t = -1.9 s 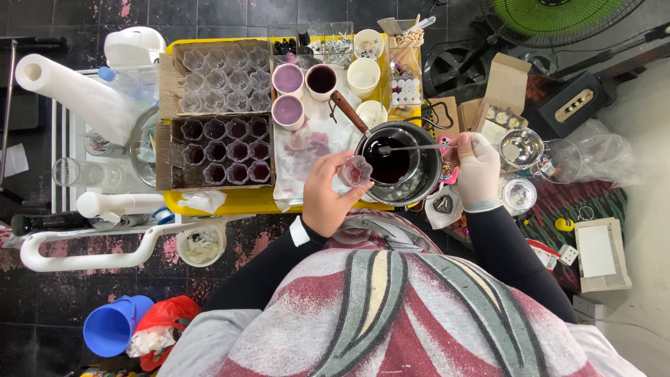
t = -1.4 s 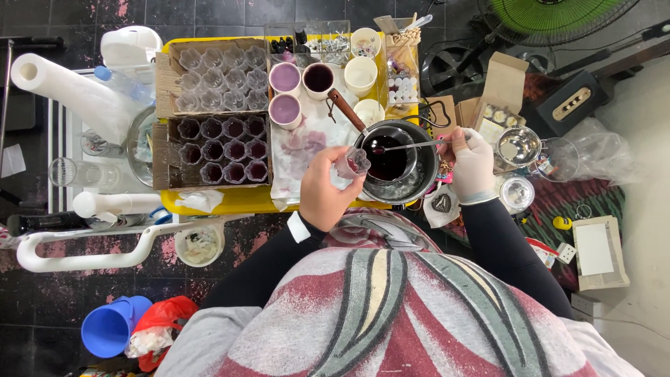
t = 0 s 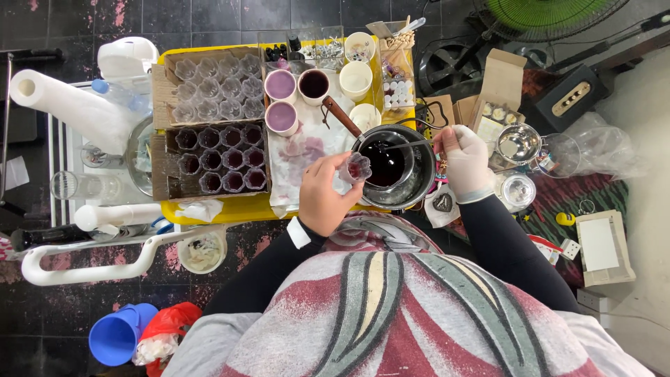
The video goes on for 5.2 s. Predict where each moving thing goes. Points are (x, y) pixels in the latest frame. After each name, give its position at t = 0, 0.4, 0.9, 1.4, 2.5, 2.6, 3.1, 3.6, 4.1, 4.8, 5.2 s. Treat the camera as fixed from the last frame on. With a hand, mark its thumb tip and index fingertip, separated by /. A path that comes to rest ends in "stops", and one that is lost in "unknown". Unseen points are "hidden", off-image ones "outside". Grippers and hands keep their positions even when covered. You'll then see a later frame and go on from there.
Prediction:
long thin metal spoon: (412, 143) (412, 145) (414, 155) (426, 144) (413, 151) (408, 159) (414, 143) (417, 146) (412, 159) (422, 143) (412, 147)
left hand: (359, 182)/(348, 154) (362, 182)/(351, 151) (367, 184)/(358, 150) (362, 185)/(352, 157) (364, 184)/(355, 154) (365, 186)/(356, 156) (360, 184)/(347, 158) (363, 183)/(349, 158) (372, 188)/(359, 158) stops
right hand: (446, 129)/(436, 139) (460, 123)/(448, 134) (471, 136)/(456, 151) (468, 132)/(457, 140) (469, 131)/(454, 145) (450, 147)/(441, 157) (451, 128)/(440, 137) (467, 124)/(453, 137) (451, 154)/(443, 158) (453, 126)/(442, 136) (457, 124)/(444, 137)

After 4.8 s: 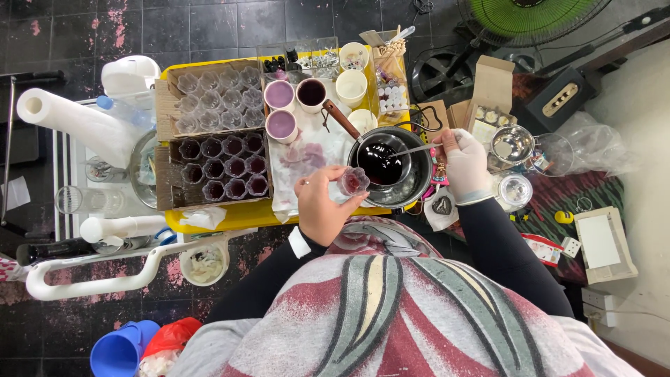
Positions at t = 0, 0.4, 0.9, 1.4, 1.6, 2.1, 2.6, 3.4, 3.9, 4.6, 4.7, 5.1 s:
small clear faceted cup: (353, 182) (352, 182) (361, 180) (364, 176) (365, 176) (362, 169) (374, 162) (370, 164) (372, 165) (379, 170) (380, 170) (376, 174)
long thin metal spoon: (417, 149) (407, 153) (414, 157) (429, 149) (427, 151) (426, 150) (427, 153) (431, 152) (432, 150) (416, 186) stops
left hand: (365, 196)/(340, 171) (366, 196)/(340, 172) (373, 194)/(353, 172) (374, 189)/(354, 164) (379, 190)/(362, 161) (374, 184)/(359, 149) (386, 178)/(373, 143) (376, 177)/(369, 146) (377, 177)/(371, 148) (384, 186)/(379, 152) (386, 186)/(378, 153) (382, 192)/(375, 157)
right hand: (446, 131)/(436, 141) (450, 129)/(438, 142) (474, 131)/(458, 146) (485, 141)/(470, 153) (469, 138)/(456, 148) (469, 133)/(454, 144) (490, 140)/(474, 152) (467, 135)/(454, 146) (488, 135)/(474, 147) (430, 210)/(433, 206) (423, 213)/(425, 203) (438, 208)/(447, 198)

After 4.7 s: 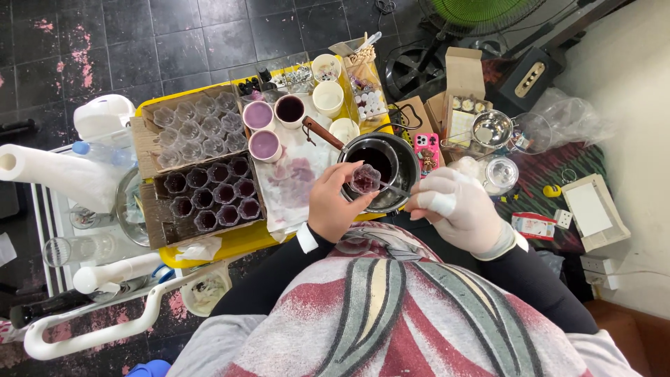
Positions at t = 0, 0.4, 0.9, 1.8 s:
small clear faceted cup: (364, 179) (361, 184) (363, 198) (361, 210)
long thin metal spoon: (397, 190) (399, 188) (399, 190) (397, 205)
left hand: (372, 194)/(360, 163) (369, 200)/(357, 167) (369, 216)/(362, 180) (369, 226)/(357, 194)
right hand: (411, 217)/(412, 206) (424, 210)/(431, 199) (423, 203)/(429, 194) (418, 223)/(423, 214)

